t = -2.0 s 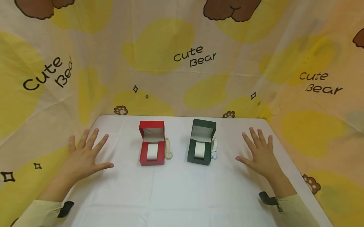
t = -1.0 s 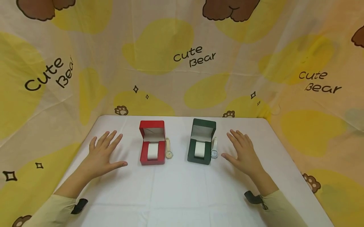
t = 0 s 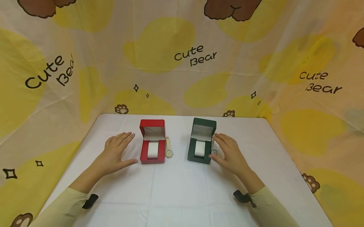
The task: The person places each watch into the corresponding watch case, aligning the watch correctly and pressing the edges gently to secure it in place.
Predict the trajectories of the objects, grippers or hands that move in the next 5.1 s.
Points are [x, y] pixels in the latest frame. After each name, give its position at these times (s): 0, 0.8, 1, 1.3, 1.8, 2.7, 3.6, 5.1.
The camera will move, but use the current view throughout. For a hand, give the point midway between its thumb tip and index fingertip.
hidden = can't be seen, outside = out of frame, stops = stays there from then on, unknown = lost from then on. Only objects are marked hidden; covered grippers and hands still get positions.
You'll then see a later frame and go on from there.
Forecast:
left hand: [133, 149] [141, 148] [142, 147] [145, 148] [148, 148] [151, 150] [151, 149] [149, 147]
right hand: [210, 147] [198, 148] [195, 148] [190, 149] [183, 148] [172, 149] [167, 151] [168, 148]

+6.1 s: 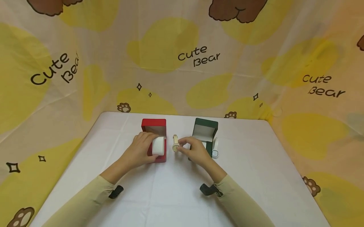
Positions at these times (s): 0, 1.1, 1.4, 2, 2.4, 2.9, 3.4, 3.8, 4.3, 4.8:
white watch cushion: [158, 146] [167, 146] [167, 146] [168, 145] [167, 143] [167, 141] [167, 139] [166, 138] [166, 140] [163, 146]
cream watch with round gold face: [176, 147] [174, 145] [173, 144] [172, 143] [172, 140] [172, 138] [171, 136] [170, 135] [169, 137] [166, 143]
left hand: [156, 146] [164, 147] [165, 147] [166, 146] [165, 144] [165, 142] [165, 139] [164, 138] [163, 140] [160, 146]
right hand: [175, 146] [173, 144] [173, 143] [172, 140] [172, 142] [172, 146] [172, 146] [172, 145] [170, 147] [167, 155]

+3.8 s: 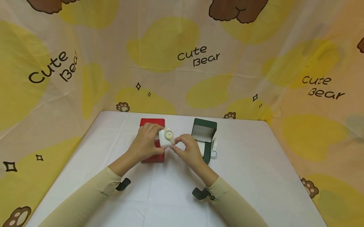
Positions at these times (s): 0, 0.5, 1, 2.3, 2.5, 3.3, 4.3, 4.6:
white watch cushion: [164, 138] [164, 140] [161, 146] [165, 144] [165, 144] [168, 146] stops
cream watch with round gold face: [168, 135] [168, 137] [164, 143] [167, 141] [168, 141] [169, 144] stops
left hand: [162, 138] [161, 140] [159, 146] [162, 144] [163, 144] [164, 146] stops
right hand: [170, 145] [169, 147] [165, 155] [169, 144] stops

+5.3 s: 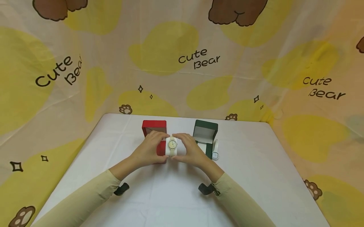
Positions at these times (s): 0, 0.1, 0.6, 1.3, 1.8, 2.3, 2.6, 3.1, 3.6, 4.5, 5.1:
white watch cushion: [171, 146] [171, 146] [169, 146] [169, 145] [168, 145] [165, 146] [164, 145] [160, 145] [156, 145] [154, 147] [154, 149]
cream watch with round gold face: [172, 144] [172, 145] [171, 143] [170, 143] [169, 143] [165, 144] [164, 143] [159, 143] [156, 143] [154, 144] [154, 145]
left hand: [166, 147] [166, 147] [165, 146] [165, 145] [164, 146] [161, 146] [159, 145] [155, 146] [151, 146] stops
right hand: [170, 147] [170, 146] [169, 144] [168, 144] [167, 143] [167, 145] [166, 144] [161, 144] [158, 145] [155, 147] [154, 149]

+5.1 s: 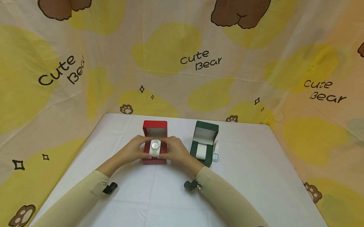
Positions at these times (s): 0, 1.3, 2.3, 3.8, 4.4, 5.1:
left hand: [150, 148] [151, 150] [150, 150] [137, 136] [141, 127] [142, 125]
right hand: [155, 149] [156, 150] [156, 150] [167, 132] [165, 125] [164, 125]

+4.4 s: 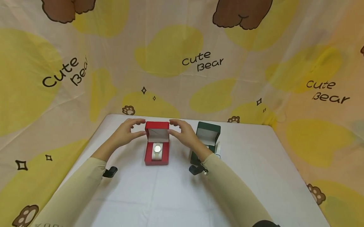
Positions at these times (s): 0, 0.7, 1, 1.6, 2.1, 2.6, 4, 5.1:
left hand: [143, 128] [144, 126] [144, 127] [144, 128] [143, 131] [143, 132] [144, 135] [144, 137]
right hand: [167, 126] [166, 126] [165, 126] [165, 128] [164, 130] [164, 132] [164, 134] [165, 137]

